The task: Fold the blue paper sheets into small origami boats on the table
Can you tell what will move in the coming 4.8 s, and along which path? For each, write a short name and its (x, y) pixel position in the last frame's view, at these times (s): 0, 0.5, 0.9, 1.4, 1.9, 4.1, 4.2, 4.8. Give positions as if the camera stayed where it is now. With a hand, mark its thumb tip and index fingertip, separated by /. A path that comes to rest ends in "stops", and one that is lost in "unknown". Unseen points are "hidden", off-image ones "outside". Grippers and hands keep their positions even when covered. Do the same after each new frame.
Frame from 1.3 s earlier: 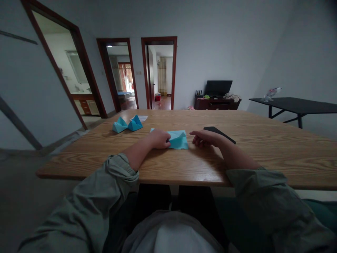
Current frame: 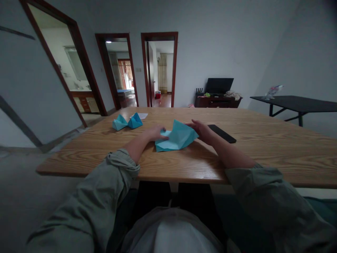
light blue paper sheet: (177, 138) (168, 139) (169, 141) (174, 143) (172, 142) (168, 141) stops
right hand: (192, 120)/(182, 126) (171, 143)/(168, 133) unknown

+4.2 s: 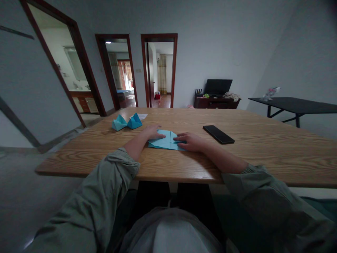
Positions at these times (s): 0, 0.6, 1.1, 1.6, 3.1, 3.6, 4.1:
left hand: (165, 137)/(161, 127) (166, 132)/(167, 123) (170, 143)/(170, 138) (168, 143)/(172, 137) (171, 150)/(172, 138) (161, 149)/(170, 142) (164, 140)/(165, 138)
right hand: (180, 145)/(174, 140) (181, 145)/(175, 139) (181, 145)/(175, 140) (182, 146)/(174, 142) (182, 153)/(175, 142) (188, 150)/(178, 143) (182, 141)/(184, 143)

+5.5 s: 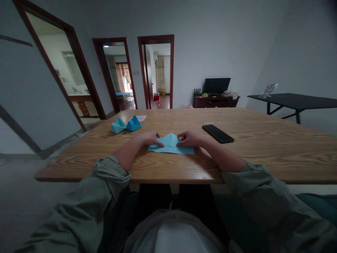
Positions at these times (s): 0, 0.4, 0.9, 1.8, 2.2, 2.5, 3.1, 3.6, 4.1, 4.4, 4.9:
light blue paper sheet: (171, 144) (171, 143) (174, 129) (171, 142) (170, 141) (170, 141) (170, 141) (170, 140) (174, 137) stops
left hand: (164, 147)/(160, 139) (164, 147)/(159, 139) (161, 131)/(161, 130) (157, 142)/(158, 140) (156, 142)/(158, 140) (156, 141)/(157, 140) (158, 139)/(159, 136) (158, 138)/(157, 137) (162, 137)/(157, 137) (166, 139)/(159, 139) (168, 141)/(163, 135)
right hand: (177, 145)/(177, 139) (177, 146)/(177, 136) (184, 131)/(183, 130) (190, 143)/(186, 141) (188, 145)/(185, 144) (188, 144)/(184, 144) (186, 143)/(183, 141) (186, 140)/(186, 138) (190, 136)/(192, 136) (184, 138)/(190, 139) (175, 146)/(181, 135)

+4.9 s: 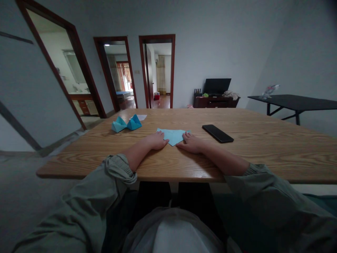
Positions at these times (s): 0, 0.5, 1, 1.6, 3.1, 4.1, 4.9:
left hand: (169, 141)/(164, 134) (169, 141)/(166, 135) (171, 141)/(167, 135) (173, 142)/(166, 136) (171, 137)/(170, 134) (169, 133)/(167, 136) (166, 132)/(166, 134)
right hand: (176, 145)/(182, 135) (179, 145)/(179, 132) (176, 148)/(176, 132) (174, 145)/(176, 133) (178, 136)/(179, 133) (182, 133)/(185, 137) (182, 132)/(187, 135)

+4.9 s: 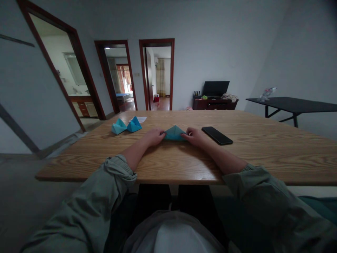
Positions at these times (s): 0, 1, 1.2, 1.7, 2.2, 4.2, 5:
left hand: (166, 134)/(166, 136) (164, 133)/(163, 135) (164, 133)/(163, 135) (165, 133)/(163, 135) (161, 136)/(159, 133) (159, 138)/(160, 138) (160, 135)/(158, 135)
right hand: (182, 134)/(187, 136) (189, 136)/(189, 134) (189, 134)/(190, 133) (188, 138)/(189, 137) stops

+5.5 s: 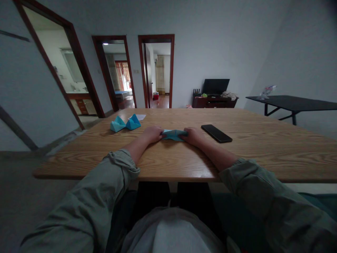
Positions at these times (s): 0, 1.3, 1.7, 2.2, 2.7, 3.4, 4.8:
light blue paper sheet: (173, 135) (174, 136) (173, 139) (174, 138) (173, 141) (172, 144) (172, 135)
left hand: (166, 136)/(162, 135) (165, 137)/(171, 135) (164, 138)/(165, 138) (162, 139)/(162, 125) (164, 139)/(164, 138) (162, 142)/(160, 139) (159, 138)/(158, 138)
right hand: (180, 136)/(185, 136) (179, 140)/(177, 136) (180, 137)/(180, 139) (185, 139)/(187, 128) (183, 139)/(185, 139) (183, 141)/(186, 138) (187, 137)/(187, 138)

